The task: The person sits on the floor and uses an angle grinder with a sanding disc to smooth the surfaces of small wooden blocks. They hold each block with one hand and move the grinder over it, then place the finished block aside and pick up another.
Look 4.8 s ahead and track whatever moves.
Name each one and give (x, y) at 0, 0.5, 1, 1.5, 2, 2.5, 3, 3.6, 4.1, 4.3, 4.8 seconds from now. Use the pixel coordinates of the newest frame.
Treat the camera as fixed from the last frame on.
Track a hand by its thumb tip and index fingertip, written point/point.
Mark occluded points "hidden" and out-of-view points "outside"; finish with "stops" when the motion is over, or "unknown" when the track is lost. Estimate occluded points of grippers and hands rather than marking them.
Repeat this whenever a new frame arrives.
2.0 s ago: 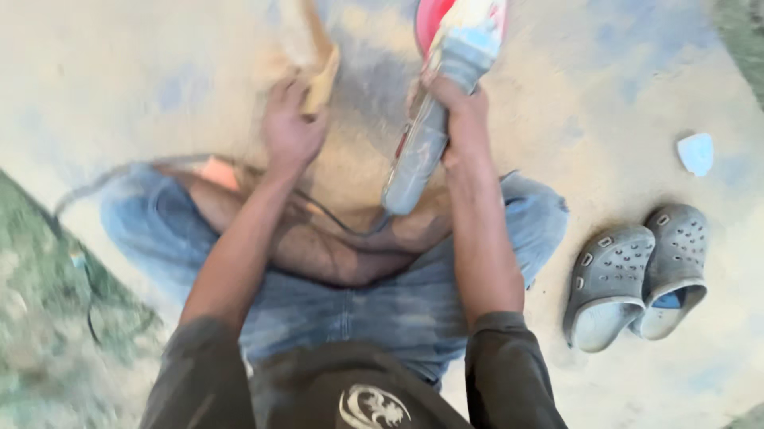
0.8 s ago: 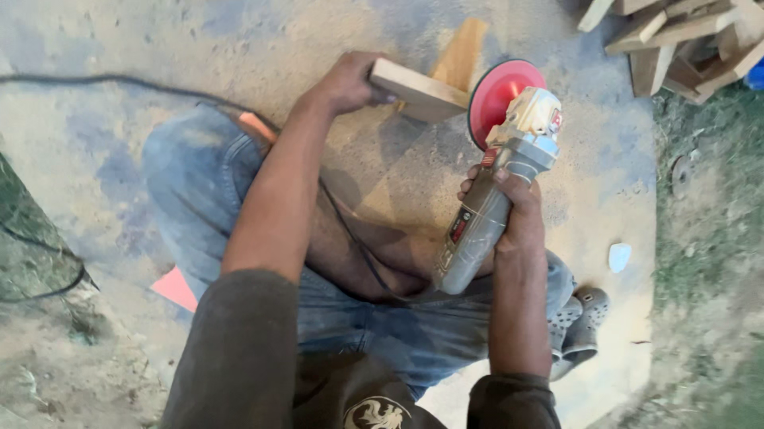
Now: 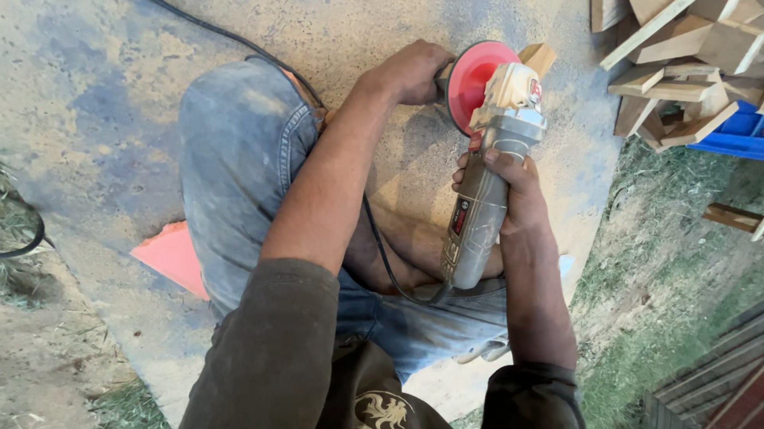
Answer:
grey angle grinder with red sanding disc: (492, 161) (497, 186) (526, 221) (513, 198) (523, 215) (513, 179) (512, 183) (518, 182) (517, 184) (513, 171) (511, 189)
three-armed joined wooden block: (449, 81) (468, 87) (475, 88) (454, 38) (486, 65) (480, 58) (478, 66) (478, 67) (474, 72) (471, 64) (467, 80)
left hand: (442, 92)/(452, 76) (442, 96)/(448, 80) (424, 91)/(435, 68) (413, 39)/(410, 12) (445, 85)/(443, 62) (435, 92)/(434, 73) (435, 86)/(441, 67) (435, 89)/(440, 66) (430, 82)/(441, 65) (429, 83)/(439, 66) (432, 93)/(439, 65)
right hand: (489, 156)/(477, 139) (497, 182)/(486, 166) (540, 207)/(526, 195) (520, 192)/(511, 179) (535, 217)/(524, 196) (515, 180)/(503, 159) (517, 175)/(503, 162) (523, 169)/(507, 157) (522, 173)/(506, 162) (515, 164)/(498, 153) (514, 183)/(500, 173)

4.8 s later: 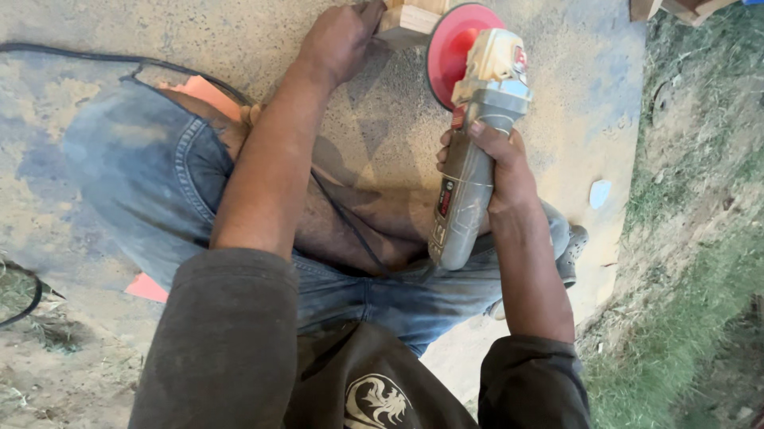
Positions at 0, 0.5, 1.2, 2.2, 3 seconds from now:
grey angle grinder with red sanding disc: (476, 133) (523, 149) (508, 134) (510, 148) (446, 134)
three-armed joined wooden block: (412, 18) (434, 37) outside (364, 26) (382, 19)
left hand: (383, 46)/(379, 11) (376, 47)/(376, 25) (330, 60)/(293, 51) (354, 43)/outside (371, 43)/outside
right hand: (474, 126)/(462, 118) (534, 134)/(514, 128) (524, 120)/(509, 109) (525, 142)/(504, 123) (443, 120)/(428, 110)

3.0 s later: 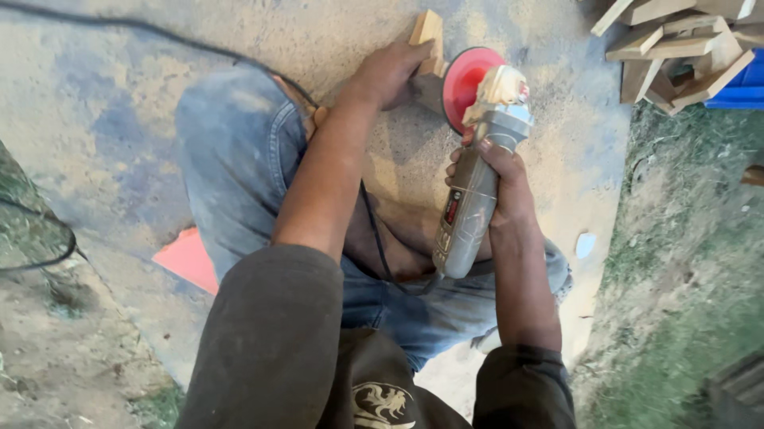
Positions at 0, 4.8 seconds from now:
grey angle grinder with red sanding disc: (482, 158) (511, 179)
right hand: (483, 145)/(468, 137) (519, 161)/(511, 156)

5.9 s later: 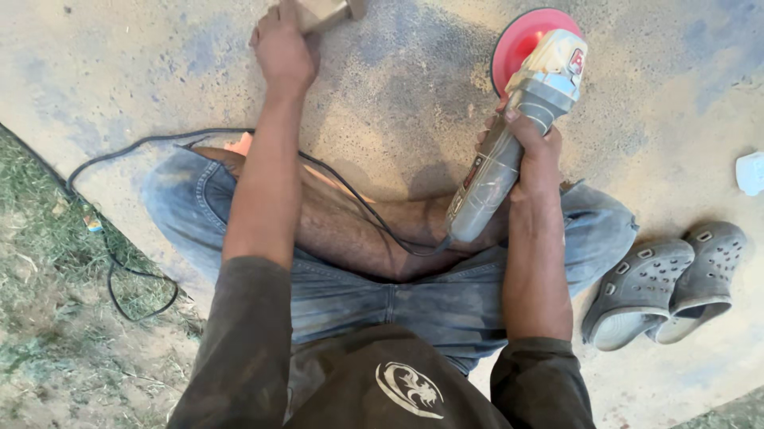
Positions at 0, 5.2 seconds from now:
grey angle grinder with red sanding disc: (519, 125) (493, 110)
right hand: (510, 115)/(504, 109) (482, 99)/(478, 86)

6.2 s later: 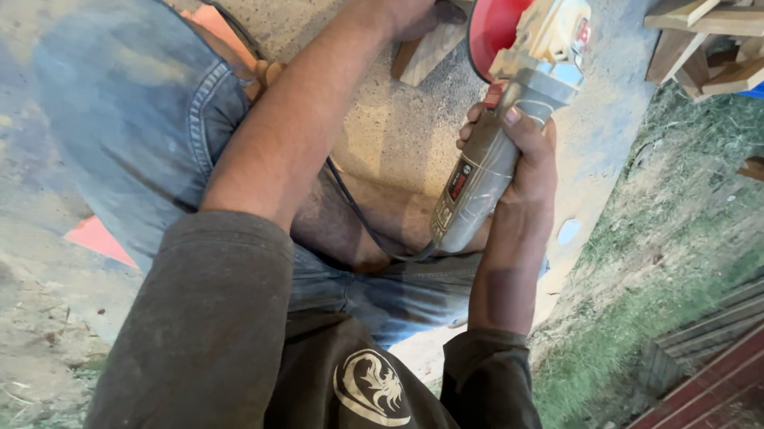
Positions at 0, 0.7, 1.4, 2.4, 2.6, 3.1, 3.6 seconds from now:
grey angle grinder with red sanding disc: (507, 117) (521, 128) (530, 151) (521, 130) (528, 137) (512, 114) (528, 137)
three-armed joined wooden block: (432, 33) (448, 29) (454, 8) (461, 19) (464, 21) (457, 20) (464, 16)
left hand: outside outside/(492, 2) (445, 2)/outside (463, 5)/outside (466, 8)/outside (467, 0)/outside (472, 11)/outside
right hand: (513, 117)/(500, 96) (533, 125)/(516, 103) (533, 147)/(524, 129) (531, 121)/(514, 108) (551, 118)/(530, 105) (524, 101)/(505, 91) (548, 122)/(528, 112)

